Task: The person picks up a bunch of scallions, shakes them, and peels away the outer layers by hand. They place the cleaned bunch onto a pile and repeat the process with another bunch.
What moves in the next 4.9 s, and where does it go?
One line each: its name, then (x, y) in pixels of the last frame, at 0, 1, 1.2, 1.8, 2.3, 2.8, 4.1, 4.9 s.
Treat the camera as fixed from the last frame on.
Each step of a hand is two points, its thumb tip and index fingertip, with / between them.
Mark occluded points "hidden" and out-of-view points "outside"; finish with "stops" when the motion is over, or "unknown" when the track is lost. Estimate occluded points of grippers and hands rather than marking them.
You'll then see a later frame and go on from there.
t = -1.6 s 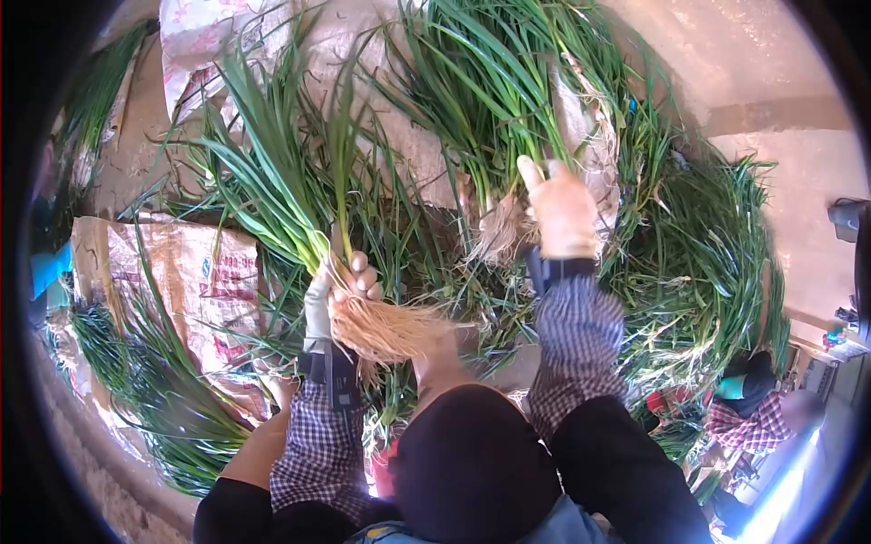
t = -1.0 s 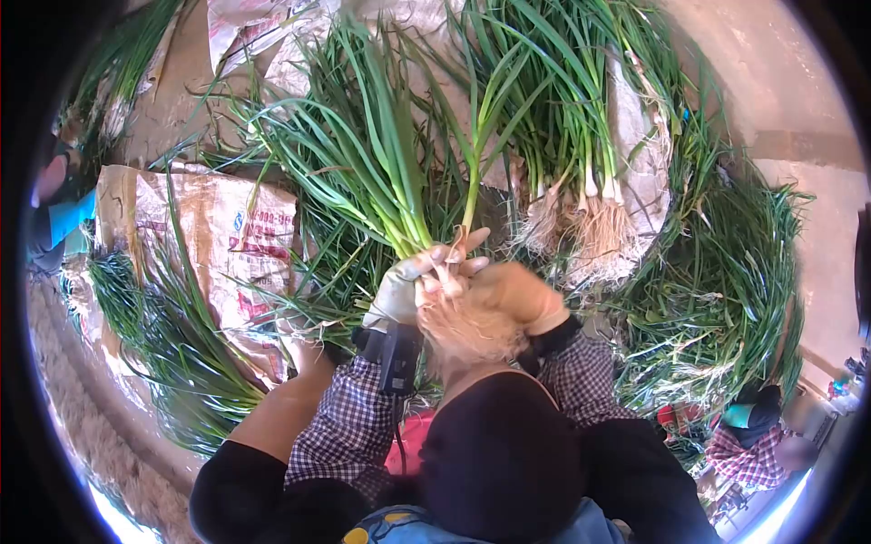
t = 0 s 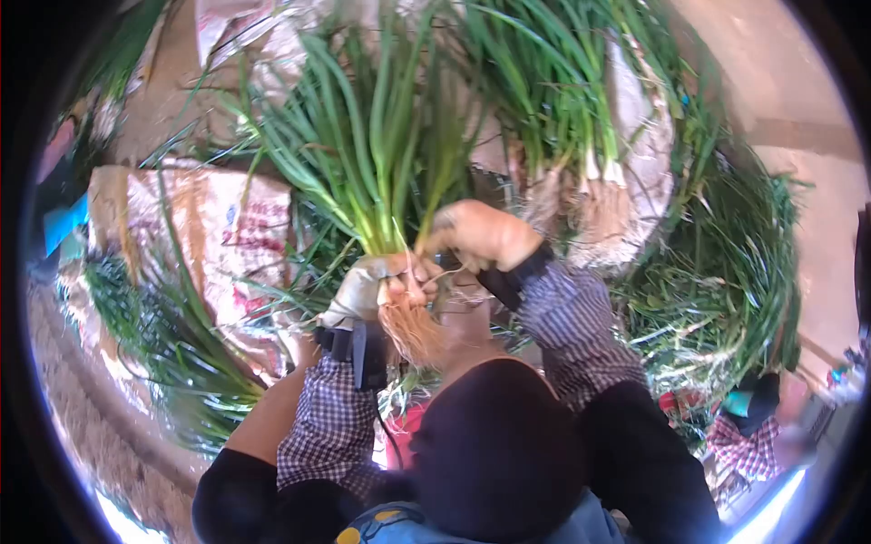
bunch of scallions: (381, 224) (433, 216) (391, 203) (429, 219) (392, 187) (430, 206) (430, 213) (428, 213)
left hand: (405, 257)/(417, 272) (466, 252)/(479, 258) (414, 229)/(435, 230) (457, 245)/(475, 255) (393, 212)/(433, 176) (456, 238)/(475, 248) (439, 237)/(463, 240) (452, 241)/(468, 242)
right hand: (431, 243)/(435, 252) (459, 202)/(477, 227) (475, 207)/(494, 225) (494, 210)/(494, 219) (477, 287)/(478, 277) (485, 250)/(487, 244) (468, 220)/(467, 223) (490, 227)/(497, 239)

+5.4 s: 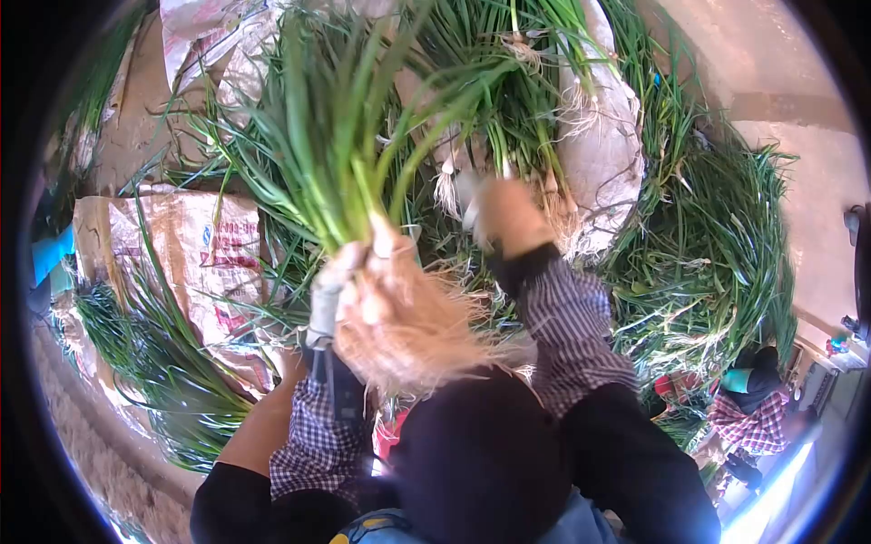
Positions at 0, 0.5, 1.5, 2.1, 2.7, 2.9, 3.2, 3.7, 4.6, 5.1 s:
bunch of scallions: (347, 218) (377, 217) (320, 207) (383, 226) (366, 220) (365, 212) (315, 189) (345, 207) (380, 224) (348, 236)
single scallion: hidden (523, 125) (381, 170) (440, 170) (439, 151) (436, 158) (394, 140) hidden hidden hidden
single scallion: hidden hidden hidden hidden hidden (565, 54) (565, 54) (552, 48) (431, 146) (407, 219)
left hand: (349, 244)/(384, 230) (411, 246)/(430, 235) (304, 242)/(343, 218) (405, 255)/(426, 249) (373, 251)/(394, 229) (362, 243)/(389, 217) (339, 243)/(373, 216) (350, 243)/(382, 228) (405, 255)/(425, 250) (373, 272)/(400, 256)
right hand: (477, 224)/(465, 202) (524, 171)/(523, 169) (425, 298)/(423, 290) (437, 195)/(430, 234) (440, 150)/(423, 196) (425, 159)/(433, 174) (446, 217)/(460, 234) (526, 100)/(526, 114) (416, 185)/(434, 199) (414, 177)/(419, 192)

